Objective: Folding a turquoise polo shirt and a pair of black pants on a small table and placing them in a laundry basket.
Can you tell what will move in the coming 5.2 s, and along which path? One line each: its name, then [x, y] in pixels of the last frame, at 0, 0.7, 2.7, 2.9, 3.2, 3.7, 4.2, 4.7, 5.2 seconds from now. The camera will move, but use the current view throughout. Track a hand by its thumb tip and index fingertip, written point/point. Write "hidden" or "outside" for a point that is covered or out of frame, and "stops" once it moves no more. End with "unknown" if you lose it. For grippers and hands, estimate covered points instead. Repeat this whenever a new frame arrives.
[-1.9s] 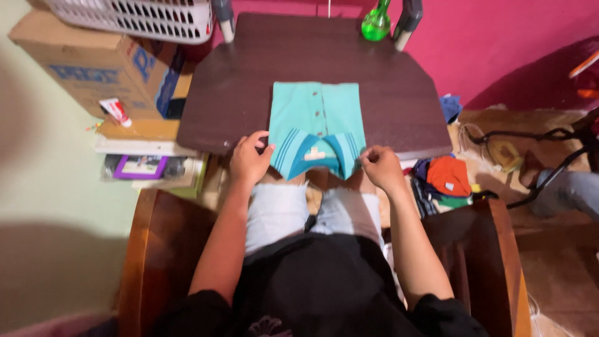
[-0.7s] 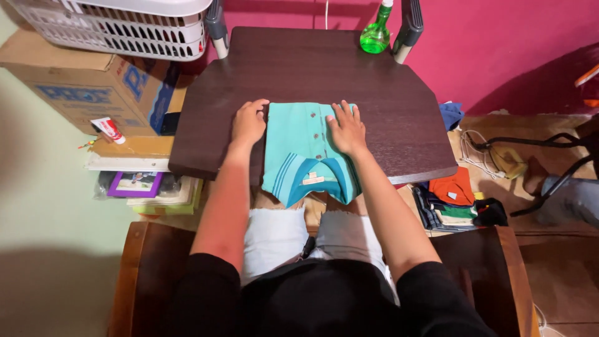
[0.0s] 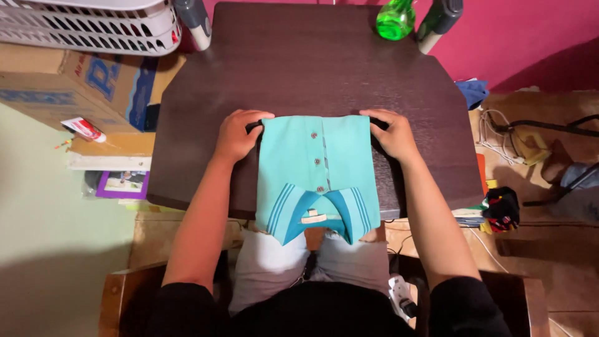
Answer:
turquoise polo shirt: [318, 174] [319, 175] [320, 192] stops
left hand: [260, 126]/[272, 115] [261, 126]/[272, 116] [167, 214]/[164, 200] [167, 220]/[162, 204] [169, 222]/[168, 209] [171, 225]/[176, 208] [290, 239]/[298, 226] [286, 232]/[290, 230] [282, 226]/[266, 213]

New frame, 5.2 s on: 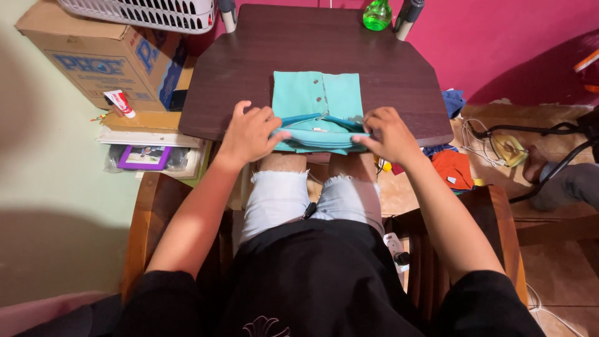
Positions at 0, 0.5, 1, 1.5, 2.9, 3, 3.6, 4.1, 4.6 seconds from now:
green spray bottle: [377, 14] [377, 14] [377, 14] [377, 14] [377, 14] [377, 14] [376, 13] [386, 78] [354, 195]
left hand: [287, 134]/[274, 128] [277, 142]/[281, 131] [284, 165]/[285, 162] [315, 133]/[308, 109] [273, 83]/[269, 76] [269, 86]/[268, 75] [267, 85]/[268, 75] [269, 81]/[268, 77] [262, 108]/[259, 100]
right hand: [356, 139]/[371, 135] [356, 141]/[367, 140] [350, 168]/[351, 166] [330, 132]/[336, 112] [370, 25]/[383, 12] [376, 2]/outside outside [392, 45]/[406, 30] [348, 164]/[358, 161]

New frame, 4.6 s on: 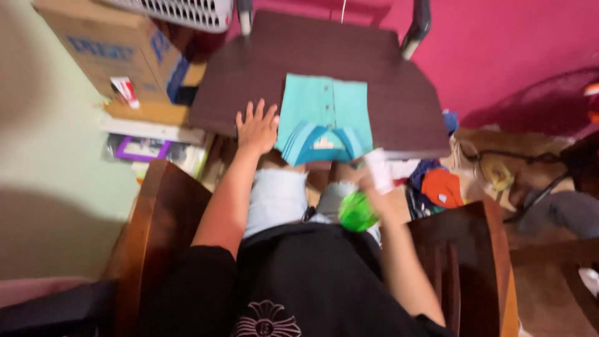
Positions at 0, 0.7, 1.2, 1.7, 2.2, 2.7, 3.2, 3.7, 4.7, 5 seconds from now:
turquoise polo shirt: [325, 117] [325, 117] [325, 117] [325, 117] [325, 117] [325, 117] [325, 117] [325, 117] [336, 100] [359, 36]
green spray bottle: [359, 209] [339, 218] [346, 213] [349, 210] [336, 215] [335, 222] [357, 215] [421, 130] [411, 101] [411, 101]
left hand: [277, 114]/[274, 106] [281, 121]/[273, 107] [280, 122]/[273, 107] [280, 121]/[273, 107] [280, 121]/[273, 107] [280, 122]/[273, 107] [279, 120]/[272, 106] [313, 83]/[314, 73] [341, 76]/[336, 68] [353, 48]/[355, 20]
right hand: [359, 177]/[368, 175] [328, 193]/[321, 181] [345, 184]/[344, 175] [355, 181]/[353, 173] [333, 189]/[328, 180] [323, 198]/[317, 188] [337, 181]/[340, 177] [429, 98]/[430, 79] [320, 137]/[318, 129] [325, 74]/[325, 66]

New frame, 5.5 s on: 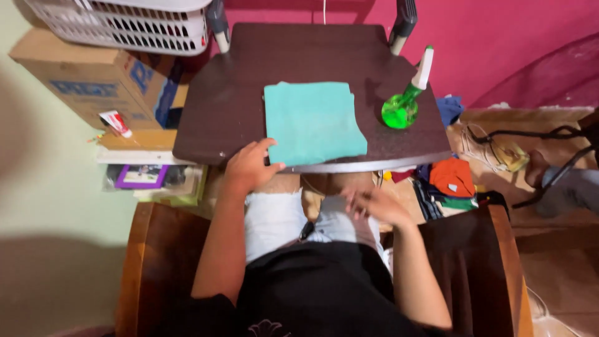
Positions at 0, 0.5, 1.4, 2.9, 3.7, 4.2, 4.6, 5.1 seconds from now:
green spray bottle: [402, 107] [402, 107] [402, 107] [353, 216] [328, 231] [343, 220] [332, 231] [372, 191]
left hand: [281, 166]/[277, 146] [278, 170]/[280, 153] [310, 163]/[298, 139] [276, 190]/[274, 161] [271, 188]/[274, 161] [272, 189]/[272, 161] [273, 190]/[273, 162] [294, 179]/[285, 151]
right hand: [351, 191]/[344, 194] [353, 167]/[355, 156] [330, 170]/[343, 143] [338, 187]/[343, 171] [311, 210]/[309, 194] [339, 189]/[343, 179] [322, 203]/[320, 189] [377, 158]/[384, 146]

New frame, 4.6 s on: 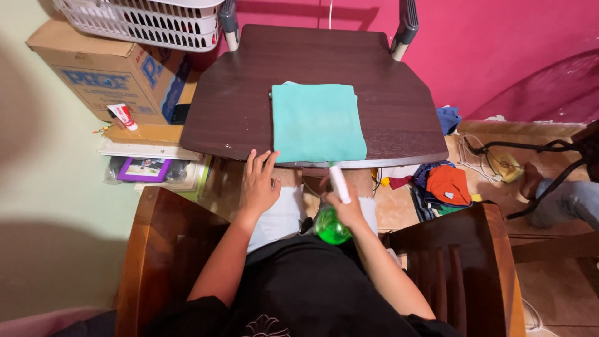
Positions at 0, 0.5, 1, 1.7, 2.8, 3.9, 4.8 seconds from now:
turquoise polo shirt: [317, 123] [317, 123] [319, 121] [336, 165] [306, 150] [278, 122] [299, 142]
green spray bottle: [333, 222] [374, 184] [402, 123] [407, 119] stops
left hand: [277, 181]/[279, 153] [298, 171]/[290, 144] [319, 170]/[324, 134] [295, 186]/[295, 188] [271, 186]/[284, 184] [313, 203]/[318, 210] [250, 43]/[271, 38]
right hand: [324, 196]/[323, 182] [379, 153]/[386, 141] [398, 109]/[439, 88] [362, 182]/[354, 186] [309, 178]/[290, 190] [287, 130]/[290, 107] [337, 127]/[335, 124]

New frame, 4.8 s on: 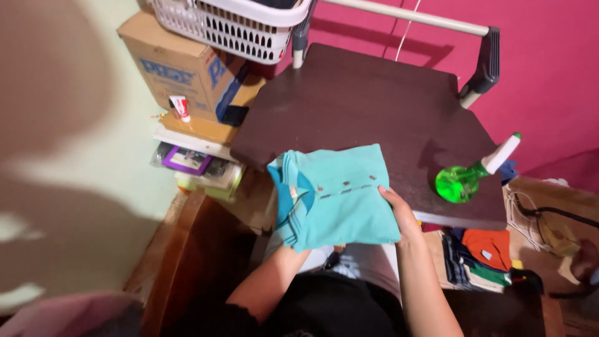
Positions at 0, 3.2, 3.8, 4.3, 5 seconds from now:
turquoise polo shirt: [335, 197] outside outside stops
green spray bottle: [461, 182] [461, 182] [461, 182] [461, 182] [423, 111]
left hand: [308, 89]/[330, 85] outside [295, 43]/[289, 21] [305, 156]/[296, 135] [351, 212]/[350, 176]

